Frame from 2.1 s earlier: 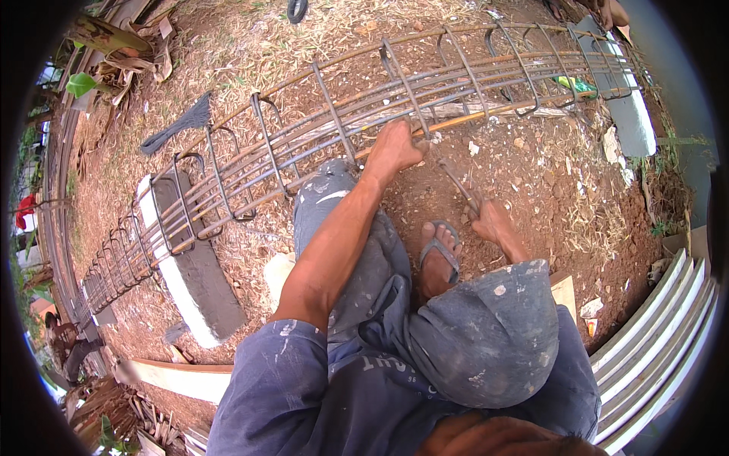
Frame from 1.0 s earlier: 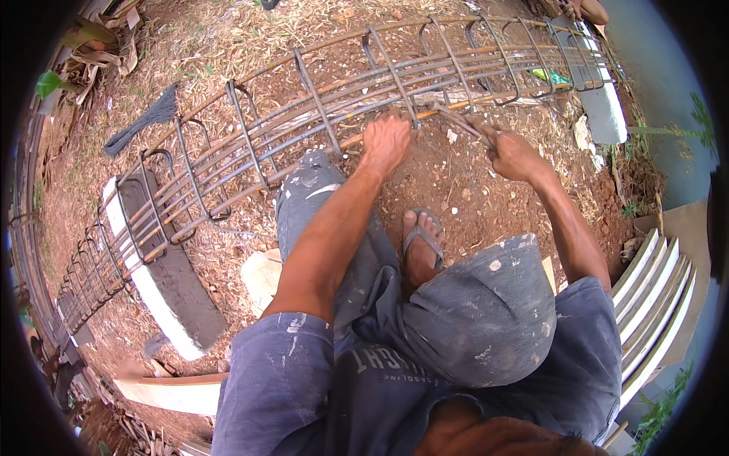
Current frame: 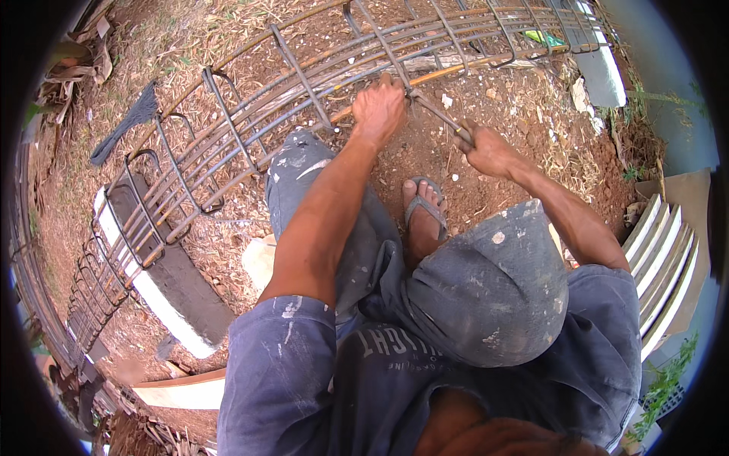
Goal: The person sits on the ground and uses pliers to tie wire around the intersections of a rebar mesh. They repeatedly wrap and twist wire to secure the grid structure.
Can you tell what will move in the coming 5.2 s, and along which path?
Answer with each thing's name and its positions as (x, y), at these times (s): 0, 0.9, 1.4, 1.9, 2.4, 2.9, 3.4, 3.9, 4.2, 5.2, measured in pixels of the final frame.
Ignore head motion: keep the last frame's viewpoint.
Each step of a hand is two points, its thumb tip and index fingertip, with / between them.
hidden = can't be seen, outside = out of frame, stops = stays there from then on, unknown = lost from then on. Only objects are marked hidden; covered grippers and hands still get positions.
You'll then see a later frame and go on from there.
rusty metal pliers: (443, 117) (470, 144) (489, 121) (505, 85) (481, 157) (470, 144) (420, 126) (380, 156) stops
left hand: (404, 103)/(392, 91) (443, 112)/(456, 95) (488, 132)/(495, 113) (498, 98)/(497, 66) (485, 150)/(501, 134) (451, 138)/(461, 131) (444, 178)/(455, 169) (403, 156)/(416, 146) (408, 116)/(413, 98) (458, 91)/(446, 80)
right hand: (454, 141)/(460, 127) (465, 134)/(462, 157) (492, 146)/(502, 150) (517, 89)/(524, 67) (484, 161)/(484, 178) (483, 156)/(470, 161) (480, 193)/(466, 190) (510, 204)/(498, 194) (503, 159)/(494, 150) (462, 98)/(452, 91)

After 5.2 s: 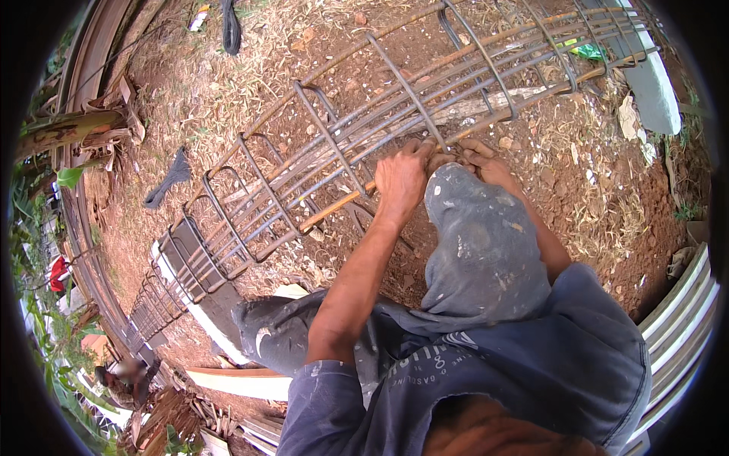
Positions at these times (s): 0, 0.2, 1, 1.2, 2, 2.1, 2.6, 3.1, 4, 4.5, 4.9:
thin tie wire piece: (442, 153) (444, 154) (438, 145) (438, 146) (432, 156) (431, 155) (434, 148) (450, 147) (443, 145) (452, 156) (450, 139)
left hand: (444, 163)/(432, 148) (444, 156)/(422, 131) (437, 161)/(440, 134) (431, 164)/(442, 137) (415, 163)/(412, 150) (411, 164)/(407, 151) (405, 152)/(412, 144) (422, 147)/(435, 139) (423, 143)/(431, 137) (442, 155)/(444, 127) (452, 154)/(451, 143)
right hand: (466, 153)/(455, 144) (447, 140)/(438, 133) (440, 144)/(432, 147) (437, 155)/(428, 150) (430, 157)/(435, 153) (432, 157)/(437, 152) (438, 159)/(438, 150) (441, 155)/(448, 164) (442, 151)/(448, 161) (468, 176)/(463, 176) (461, 140)/(456, 134)

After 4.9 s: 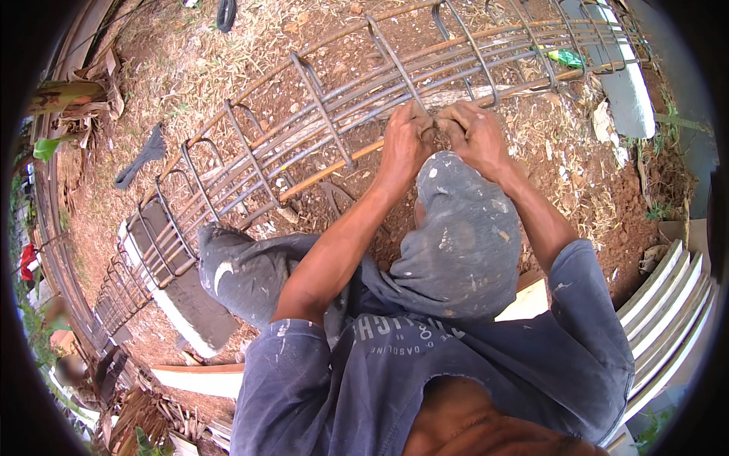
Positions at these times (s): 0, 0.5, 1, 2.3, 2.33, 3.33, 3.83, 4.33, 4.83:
rusty metal pliers: (337, 196) (337, 196) (354, 205) (490, 117) (490, 122) (479, 149) (470, 143) (446, 160) (470, 202)
thin tie wire piece: (434, 121) hidden hidden (444, 136) (447, 137) (441, 132) hidden hidden hidden
left hand: (434, 136)/(434, 125) (434, 134)/(440, 129) (340, 185)/(318, 196) (437, 143)/(451, 148) (443, 143)/(457, 147) (437, 145)/(431, 126) (430, 134)/(419, 124) (416, 134)/(408, 119) (457, 160)/(462, 153)
right hand: (445, 122)/(440, 116) (507, 244)/(502, 233) (513, 259)/(512, 239) (523, 149)/(518, 125) (523, 150)/(513, 124) (507, 170)/(513, 167) (482, 167)/(504, 176) (446, 176)/(460, 170) (466, 192)/(460, 201)

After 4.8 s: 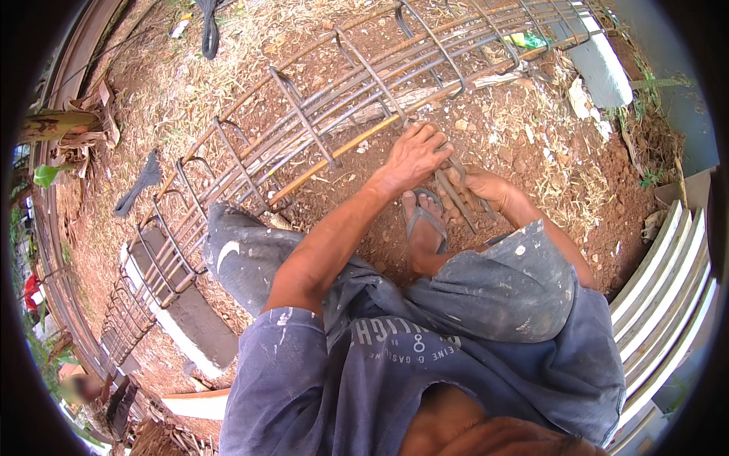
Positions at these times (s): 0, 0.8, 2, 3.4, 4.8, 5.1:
rusty metal pliers: (453, 185) (457, 169) (478, 132) (467, 171) (488, 169) (533, 145)
thin tie wire piece: hidden hidden hidden hidden (430, 148) (461, 133)
left hand: (437, 150)/(441, 141) (448, 167)/(465, 155) (483, 138)/(486, 129) (440, 161)/(451, 157) (442, 128)/(439, 136) (470, 120)/(464, 117)
right hand: (448, 175)/(446, 188) (450, 184)/(452, 183) (512, 151)/(514, 139) (454, 182)/(442, 186) (490, 167)/(481, 171) (479, 153)/(474, 141)

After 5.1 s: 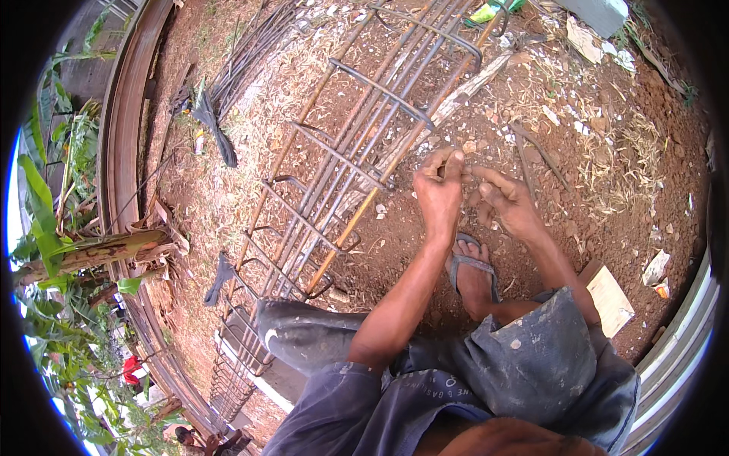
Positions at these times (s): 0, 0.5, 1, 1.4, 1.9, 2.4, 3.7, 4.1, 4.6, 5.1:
thin tie wire piece: (458, 169) (441, 115) (430, 110) (433, 112) (433, 114) (431, 117) (429, 116) (447, 119) (451, 112) (437, 117)
left hand: (456, 153)/(453, 150) (440, 123)/(422, 115) (437, 120)/(409, 101) (438, 118)/(423, 100) (428, 123)/(425, 106) (422, 132)/(412, 127) (418, 119)/(420, 115) (437, 119)/(431, 112) (433, 114)/(431, 111) (447, 128)/(423, 121)
right hand: (487, 179)/(481, 165) (465, 123)/(457, 109) (431, 110)/(420, 100) (437, 111)/(431, 109) (431, 122)/(431, 119) (427, 119)/(434, 118) (432, 121)/(439, 118) (466, 136)/(463, 133) (463, 122)/(469, 122) (519, 163)/(539, 139)

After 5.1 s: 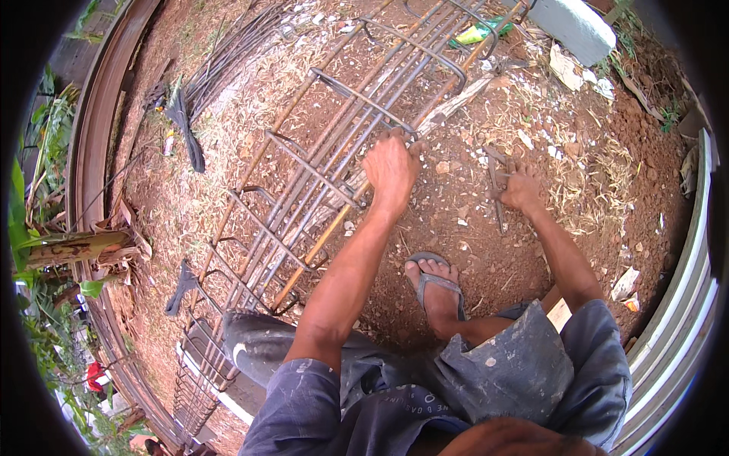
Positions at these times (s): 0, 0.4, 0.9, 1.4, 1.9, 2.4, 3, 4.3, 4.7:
rusty metal pliers: (498, 185) (541, 178) (466, 94) (448, 123) (496, 146) (501, 145) (458, 58) (485, 200) (477, 214)
thin tie wire piece: (415, 137) (420, 129) (427, 127) (438, 125) hidden hidden hidden hidden hidden
left hand: (424, 148)/(400, 141) (426, 143)/(409, 144) (430, 136)/(411, 138) (429, 140)/(418, 134) (468, 135)/(460, 115) (501, 150)/(502, 125) (473, 66)/(459, 67) (466, 189)/(480, 176) (440, 202)/(457, 196)
right hand: (491, 185)/(512, 162) (541, 168)/(537, 167) (516, 101)/(484, 77) (497, 101)/(456, 98) (479, 129)/(498, 144) (516, 169)/(532, 172) (483, 48)/(472, 32) (486, 216)/(480, 217) (501, 236)/(498, 229)

